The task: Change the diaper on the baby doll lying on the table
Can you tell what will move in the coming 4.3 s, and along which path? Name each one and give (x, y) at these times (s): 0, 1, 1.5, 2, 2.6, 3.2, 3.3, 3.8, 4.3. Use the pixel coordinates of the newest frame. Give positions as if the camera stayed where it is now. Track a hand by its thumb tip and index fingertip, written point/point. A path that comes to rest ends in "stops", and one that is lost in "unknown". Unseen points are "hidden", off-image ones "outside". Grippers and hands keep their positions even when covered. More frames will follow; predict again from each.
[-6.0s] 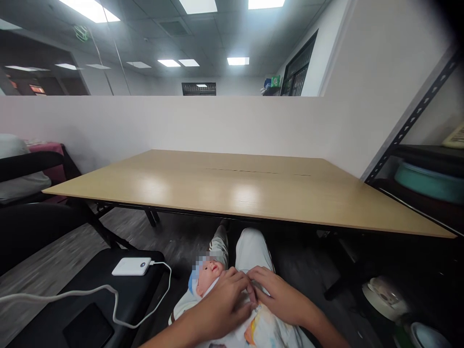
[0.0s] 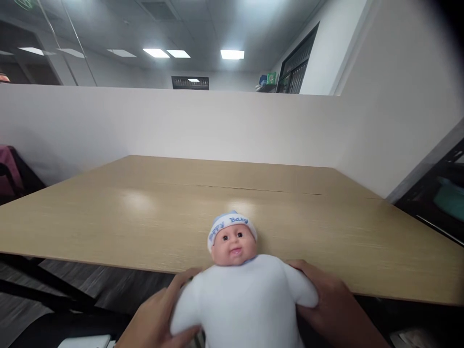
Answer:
baby doll in white outfit: (249, 314) (253, 264) (247, 217) (243, 190) stops
right hand: (292, 296)/(278, 271) (291, 252)/(289, 252) (277, 217)/(276, 216) (268, 196)/(269, 194) (269, 191)/(267, 184) (268, 193)/(270, 188) (268, 193)/(270, 189) (268, 194)/(268, 189) (268, 195)/(274, 185)

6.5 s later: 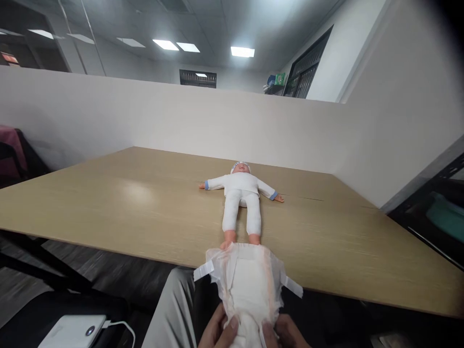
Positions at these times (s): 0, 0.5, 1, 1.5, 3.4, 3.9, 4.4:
baby doll in white outfit: (241, 187) (241, 187) (241, 187) (241, 187) (240, 177) (241, 182) (241, 184)
white diaper with orange print: (247, 288) (243, 284) (243, 285) (241, 286) hidden (241, 217) (241, 217)

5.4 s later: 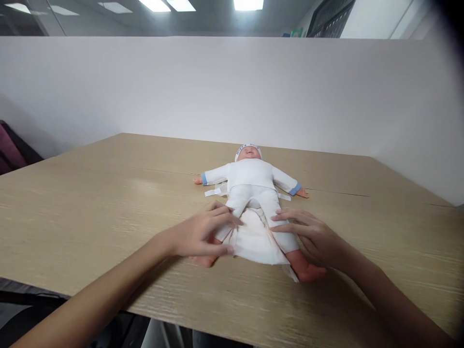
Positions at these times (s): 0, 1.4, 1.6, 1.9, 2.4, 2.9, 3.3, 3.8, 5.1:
white diaper with orange print: (254, 235) (249, 209) (250, 210) (249, 209) (256, 210) (251, 209) (256, 213) (251, 218) (252, 219)
left hand: (232, 253)/(243, 228) (240, 176)/(238, 187) (237, 175)/(233, 188) (236, 176)/(232, 190) (237, 183)/(235, 184) (232, 185)/(229, 183) (266, 177)/(264, 180) (283, 209)/(277, 194) (281, 211)/(279, 182)
right hand: (293, 228)/(274, 231) (268, 187)/(266, 194) (272, 188)/(272, 193) (269, 189)/(273, 192) (274, 186)/(279, 185) (269, 200)/(260, 181) (286, 206)/(296, 210) (284, 215)/(295, 220) unknown

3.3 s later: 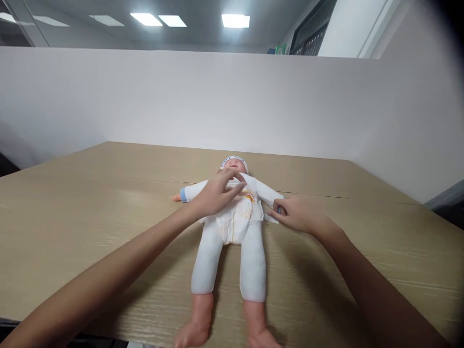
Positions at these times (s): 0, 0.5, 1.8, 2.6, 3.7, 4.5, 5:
left hand: (244, 185)/(244, 186) (263, 215)/(258, 200) (261, 216)/(260, 188) (216, 189)/(219, 183) (197, 193)/(185, 207) (214, 190)/(216, 188) (215, 192)/(215, 193)
right hand: (268, 211)/(278, 215) (266, 221)/(277, 225) unknown

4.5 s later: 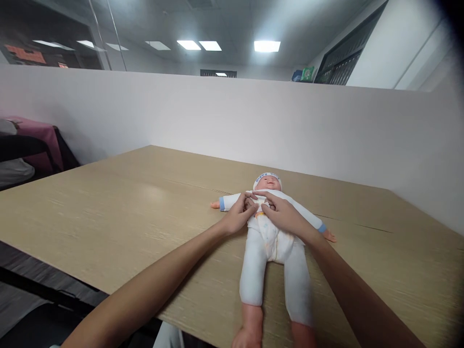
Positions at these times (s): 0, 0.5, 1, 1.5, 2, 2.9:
left hand: (260, 203)/(257, 201) (258, 206)/(255, 206) (269, 238)/(270, 237) (273, 255)/(260, 248) (269, 252)/(259, 250) (266, 251)/(262, 251)
right hand: (264, 206)/(254, 195) (265, 210)/(259, 195) (278, 222)/(283, 219) (285, 255)/(289, 263) (285, 260)/(279, 255) (282, 265)/(280, 257)

